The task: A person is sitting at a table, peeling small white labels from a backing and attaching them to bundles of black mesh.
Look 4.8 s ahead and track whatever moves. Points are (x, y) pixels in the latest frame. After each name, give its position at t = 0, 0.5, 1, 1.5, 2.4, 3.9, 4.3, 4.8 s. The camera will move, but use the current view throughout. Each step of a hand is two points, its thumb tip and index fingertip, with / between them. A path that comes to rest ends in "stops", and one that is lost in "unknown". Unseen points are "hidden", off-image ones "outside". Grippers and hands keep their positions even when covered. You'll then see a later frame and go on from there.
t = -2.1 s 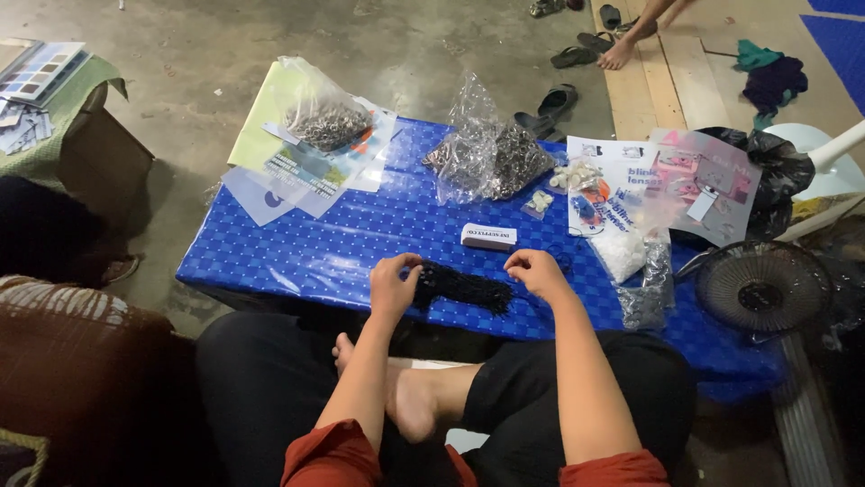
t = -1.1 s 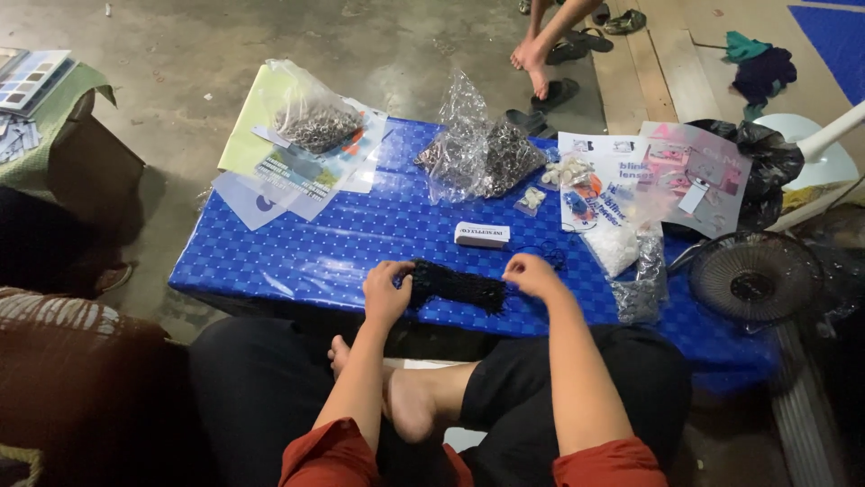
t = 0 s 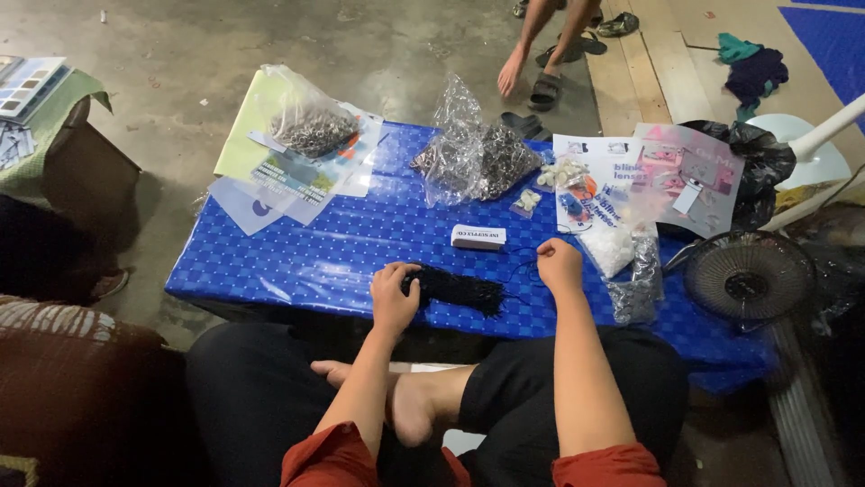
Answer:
thin black cord: (527, 264) (476, 274) (468, 284) (460, 278) (448, 282) hidden hidden hidden
thin black cord: hidden hidden hidden hidden hidden (500, 270) (467, 285) (464, 286)
left hand: (414, 281)/(419, 271) (448, 287)/(456, 279) (466, 291)/(471, 281) (443, 277)/(443, 277) (407, 281)/(405, 284) (449, 301)/(456, 295) (463, 289)/(464, 283) (466, 291)/(465, 286)
right hand: (546, 255)/(539, 252) (475, 271)/(481, 253) (467, 292)/(466, 263) (475, 281)/(476, 255) (495, 293)/(492, 288) (500, 266)/(499, 266) (471, 286)/(470, 288) (464, 286)/(466, 291)

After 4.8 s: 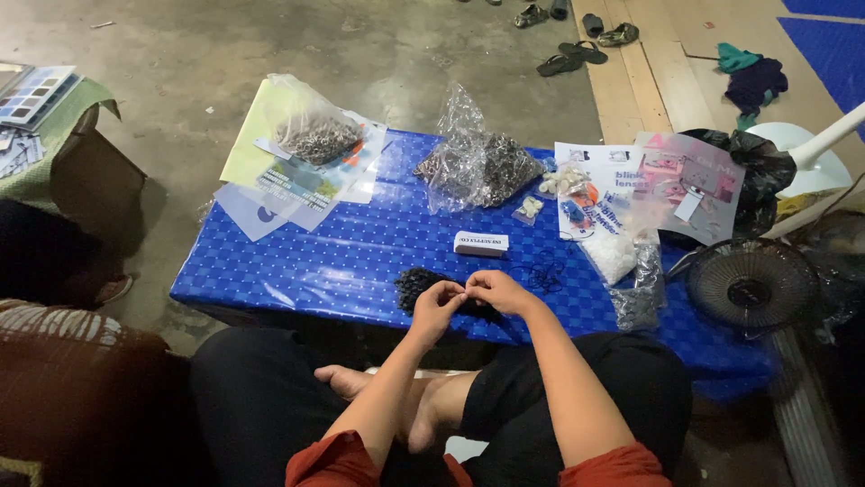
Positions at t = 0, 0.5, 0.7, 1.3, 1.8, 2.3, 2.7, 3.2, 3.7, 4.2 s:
thin black cord: hidden hidden hidden hidden hidden hidden hidden (534, 276) (494, 278) (493, 271)
left hand: (467, 295)/(466, 290) (458, 296)/(458, 291) (448, 289)/(449, 283) (424, 279)/(421, 272) (413, 278)/(409, 272) (409, 289)/(408, 287) (407, 282)/(407, 281) (449, 296)/(452, 294) (489, 285)/(490, 268) (494, 274)/(495, 268)
right hand: (465, 290)/(467, 296) (471, 293)/(474, 299) (476, 289)/(477, 297) (490, 280)/(490, 291) (497, 279)/(497, 292) (491, 293)/(500, 301) (537, 264)/(533, 267) (547, 285)/(548, 280) (499, 273)/(499, 268) (495, 272)/(493, 269)

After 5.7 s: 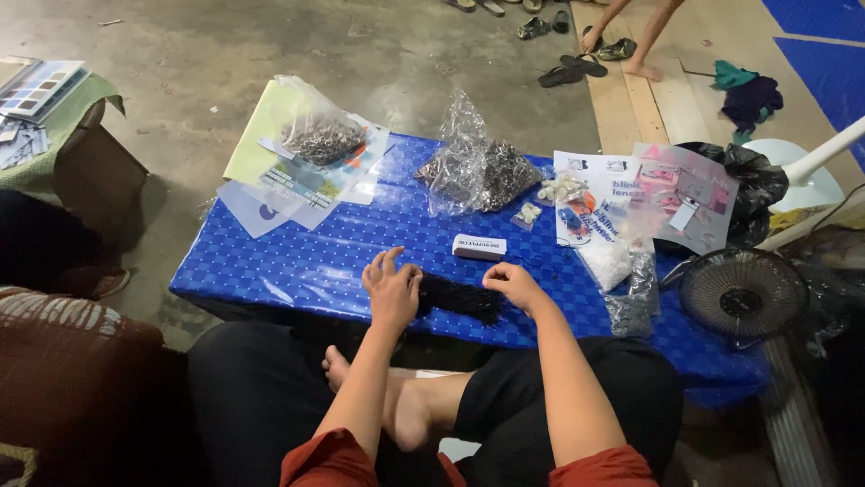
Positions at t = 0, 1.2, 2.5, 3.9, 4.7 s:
left hand: (418, 278)/(415, 278) (410, 286)/(411, 281) (423, 295)/(426, 294) (465, 300)/(468, 297) (446, 281)/(446, 278)
right hand: (482, 286)/(482, 283) (502, 275)/(498, 272) (499, 285)/(499, 287) (470, 299)/(464, 296) (477, 285)/(481, 288)

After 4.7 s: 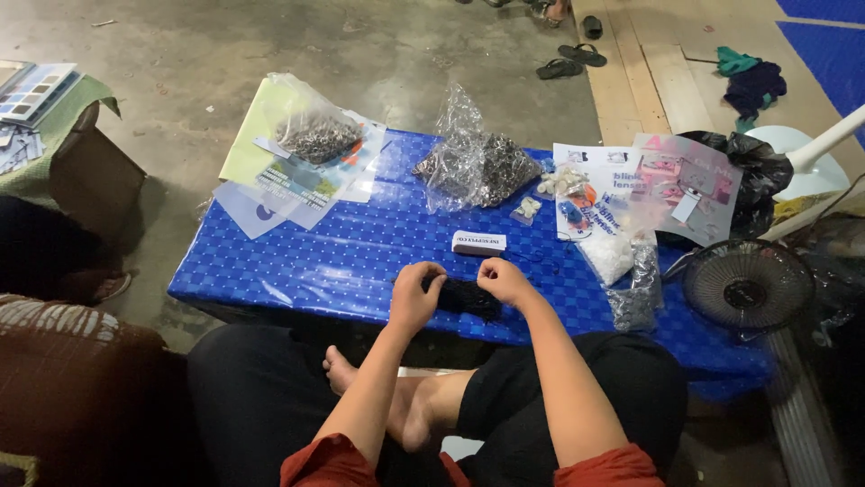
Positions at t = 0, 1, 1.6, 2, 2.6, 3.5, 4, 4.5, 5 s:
thin black cord: hidden hidden (523, 276) (516, 279) (511, 272) (462, 284) (454, 285) (450, 274) (448, 289)
left hand: (443, 278)/(443, 275) (407, 283)/(407, 281) (405, 284)/(404, 276) (406, 284)/(407, 272) (416, 285)/(420, 277) (458, 297)/(463, 286) (447, 287)/(447, 283) (412, 268)/(414, 263) (402, 286)/(406, 285)
right hand: (476, 281)/(480, 284) (492, 294)/(495, 299) (547, 271)/(542, 264) (548, 281)/(544, 275) (529, 269)/(523, 273) (459, 288)/(462, 277) (462, 290)/(459, 285) (486, 273)/(483, 272) (491, 296)/(495, 299)

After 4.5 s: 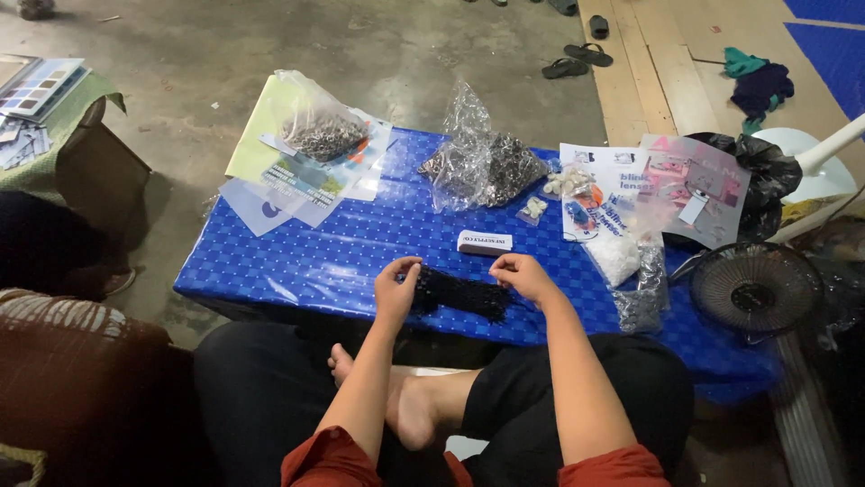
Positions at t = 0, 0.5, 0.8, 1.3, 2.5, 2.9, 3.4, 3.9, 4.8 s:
thin black cord: (457, 273) (454, 288) (454, 292) hidden hidden hidden hidden hidden hidden
thin black cord: hidden hidden hidden hidden (512, 265) (471, 287) (480, 287) (483, 277) (465, 280)
left hand: (418, 267)/(421, 262) (408, 285)/(412, 283) (407, 287)/(410, 286) (406, 281)/(407, 275) (427, 281)/(430, 276) (470, 300)/(472, 285) (470, 297)/(471, 291) (447, 279)/(449, 275) (413, 286)/(418, 281)
right hand: (492, 273)/(489, 271) (496, 295)/(501, 299) (492, 298)/(499, 305) (534, 264)/(532, 270) (520, 266)/(512, 257) (475, 292)/(467, 287) (483, 291)/(487, 293) (514, 275)/(513, 282) (517, 277)/(515, 278)

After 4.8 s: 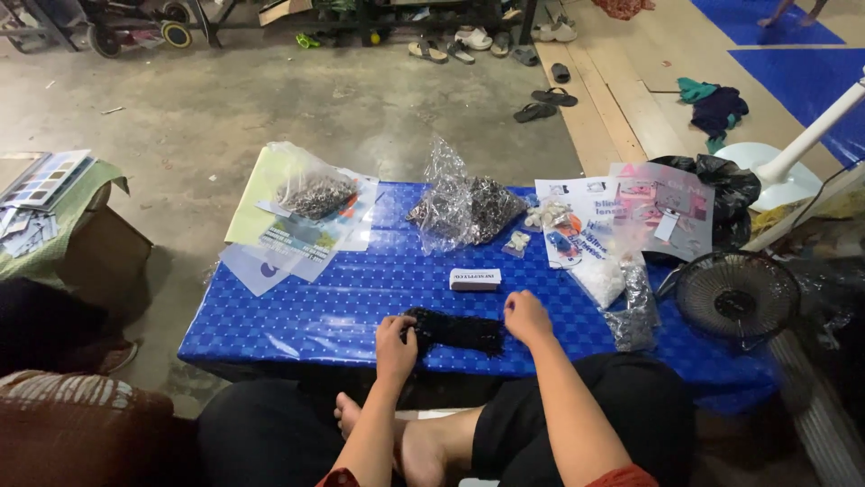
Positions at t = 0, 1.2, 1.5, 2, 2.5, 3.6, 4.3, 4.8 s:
thin black cord: hidden hidden hidden hidden (552, 276) (453, 323) (443, 321) hidden
left hand: (409, 329)/(413, 324) (408, 328)/(417, 323) (412, 329)/(421, 324) (418, 337)/(426, 331) (418, 336)/(426, 330) (444, 331)/(446, 328) (406, 333)/(406, 333) (408, 332)/(404, 323)
right hand: (508, 310)/(507, 311) (507, 310)/(507, 305) (511, 307)/(513, 313) (522, 311)/(517, 303) (560, 278)/(562, 271) (463, 328)/(457, 325) (488, 320)/(481, 323) (533, 296)/(532, 279)

